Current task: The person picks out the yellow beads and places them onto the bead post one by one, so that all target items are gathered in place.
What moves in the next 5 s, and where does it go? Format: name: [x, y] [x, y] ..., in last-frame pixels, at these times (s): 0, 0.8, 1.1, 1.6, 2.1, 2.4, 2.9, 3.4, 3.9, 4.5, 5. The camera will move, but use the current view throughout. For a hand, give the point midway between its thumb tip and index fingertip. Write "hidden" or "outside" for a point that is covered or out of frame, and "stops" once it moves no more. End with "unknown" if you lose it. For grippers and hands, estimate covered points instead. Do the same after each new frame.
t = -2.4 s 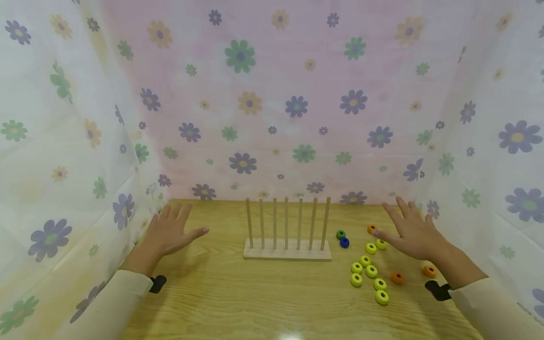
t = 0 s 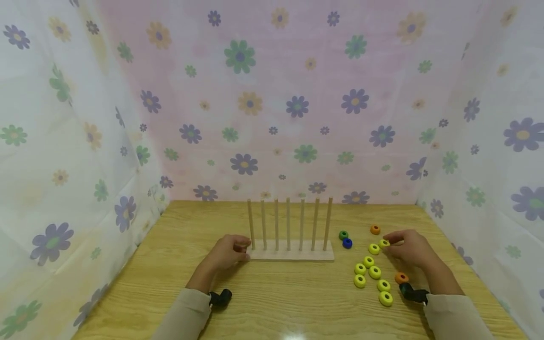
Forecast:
yellow bead: [384, 244] [385, 242] [382, 236] [376, 229] [374, 218] [370, 212] [360, 205] [350, 197] [343, 194] [335, 188] [324, 188]
right hand: [390, 245] [390, 243] [387, 238] [380, 231] [377, 219] [373, 214] [364, 207] [355, 198] [348, 195] [340, 190] [329, 188]

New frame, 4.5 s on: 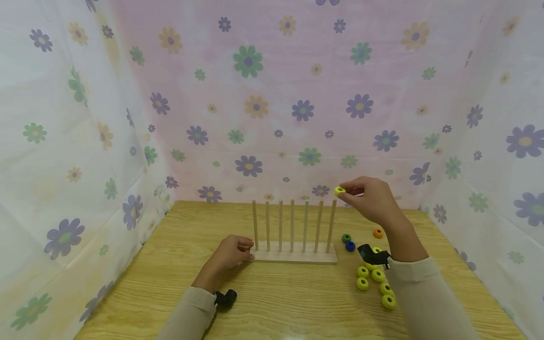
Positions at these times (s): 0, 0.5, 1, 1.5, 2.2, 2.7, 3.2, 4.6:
yellow bead: [339, 191] [328, 190] [317, 189] [304, 188] [288, 188] [274, 190] [264, 194] [254, 198]
right hand: [344, 192] [333, 190] [321, 190] [309, 189] [291, 189] [278, 191] [267, 196] [258, 199]

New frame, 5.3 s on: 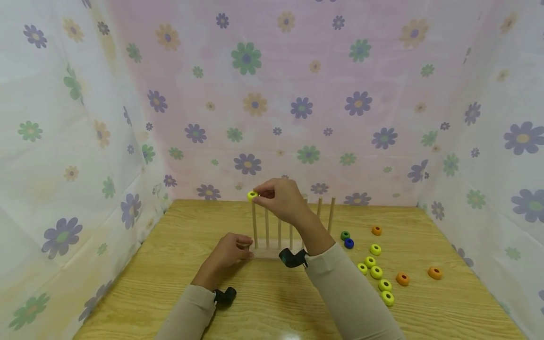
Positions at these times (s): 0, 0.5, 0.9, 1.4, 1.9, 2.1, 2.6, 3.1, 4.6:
yellow bead: [253, 195] [253, 197] [253, 197] [252, 199] [252, 200] [252, 200] [256, 246] stops
right hand: [257, 197] [257, 198] [258, 199] [258, 200] [258, 201] [258, 201] [259, 200] [258, 199] [285, 206]

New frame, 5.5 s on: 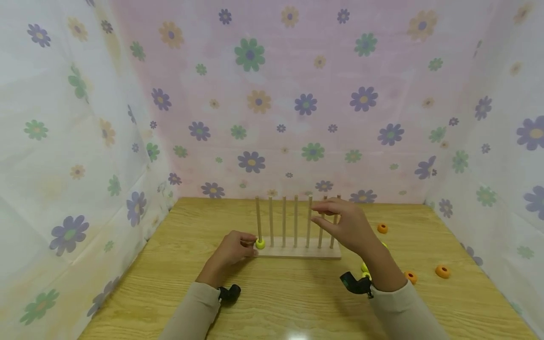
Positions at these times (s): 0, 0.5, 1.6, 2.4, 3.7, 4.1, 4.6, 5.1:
yellow bead: [384, 246] [384, 246] [384, 246] [384, 246] [382, 247] [382, 246] [380, 240] [378, 229]
right hand: [318, 216] [335, 220] [369, 226] [380, 240] [385, 249] [385, 249] [385, 241] [382, 232]

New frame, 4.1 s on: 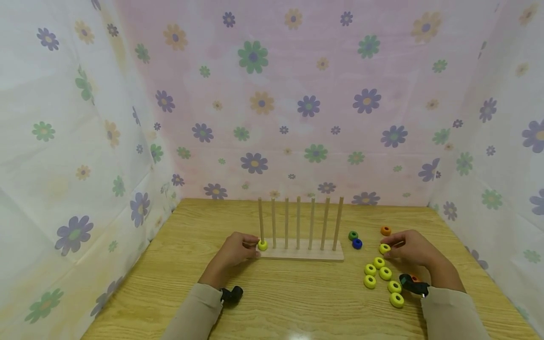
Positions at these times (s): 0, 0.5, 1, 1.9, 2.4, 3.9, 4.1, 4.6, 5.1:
yellow bead: [385, 248] [383, 242] [381, 232] [375, 220] [369, 213] [353, 196] [351, 194] [346, 190] [339, 188]
right hand: [388, 252] [388, 243] [385, 234] [377, 222] [372, 216] [358, 198] [357, 196] [350, 192] [343, 189]

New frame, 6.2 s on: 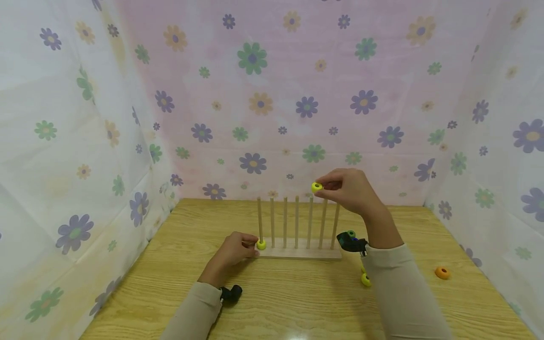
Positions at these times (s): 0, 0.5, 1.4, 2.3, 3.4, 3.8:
yellow bead: [317, 187] [308, 187] [292, 189] [272, 193] [258, 194] [258, 196]
right hand: [320, 190] [312, 189] [295, 192] [277, 196] [263, 197] [263, 199]

